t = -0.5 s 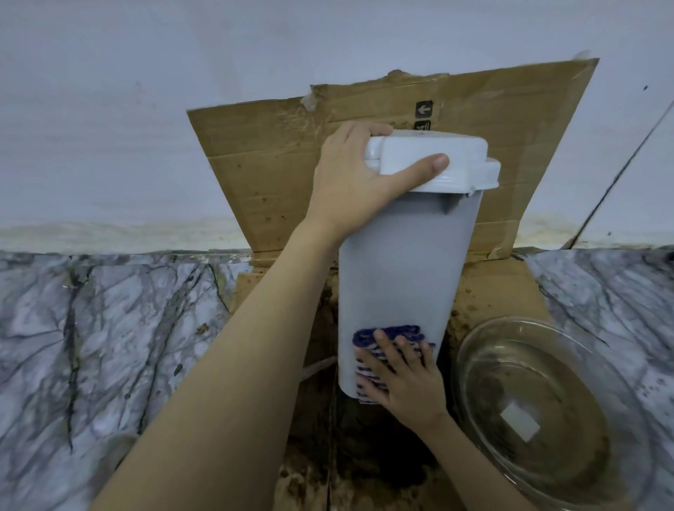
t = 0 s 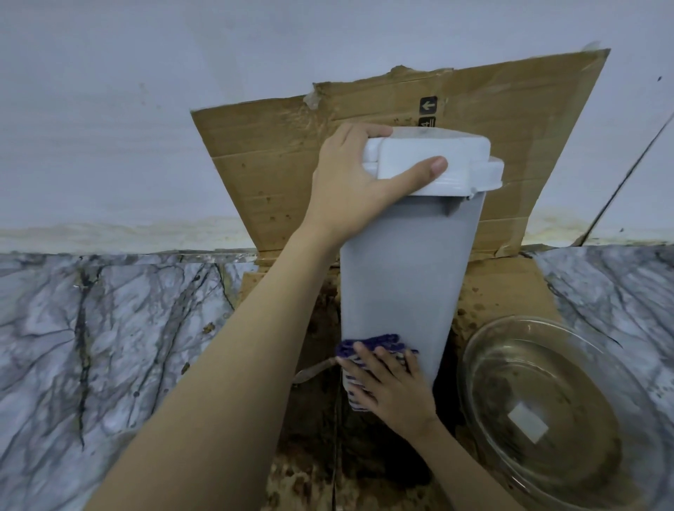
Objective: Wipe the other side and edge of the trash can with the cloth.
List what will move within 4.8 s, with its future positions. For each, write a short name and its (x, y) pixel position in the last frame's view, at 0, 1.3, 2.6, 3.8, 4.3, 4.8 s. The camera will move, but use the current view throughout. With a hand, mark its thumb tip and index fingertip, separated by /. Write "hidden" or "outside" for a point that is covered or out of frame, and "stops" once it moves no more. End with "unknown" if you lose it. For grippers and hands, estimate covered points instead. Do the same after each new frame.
white lidded trash can: (409, 253) (407, 256) (409, 251) (428, 333) (431, 332) (431, 299)
purple checkered cloth: (371, 363) (415, 393) (439, 246) (453, 390) (468, 397) (529, 379)
left hand: (438, 155)/(400, 132) (431, 146)/(393, 127) (435, 144)/(394, 127) (448, 382)/(372, 265) (460, 307)/(409, 266) (532, 304)/(494, 232)
right hand: (351, 378)/(345, 347) (407, 387)/(454, 353) (431, 225)/(483, 216) (487, 347)/(471, 336) (487, 352)/(477, 350) (523, 369)/(531, 367)

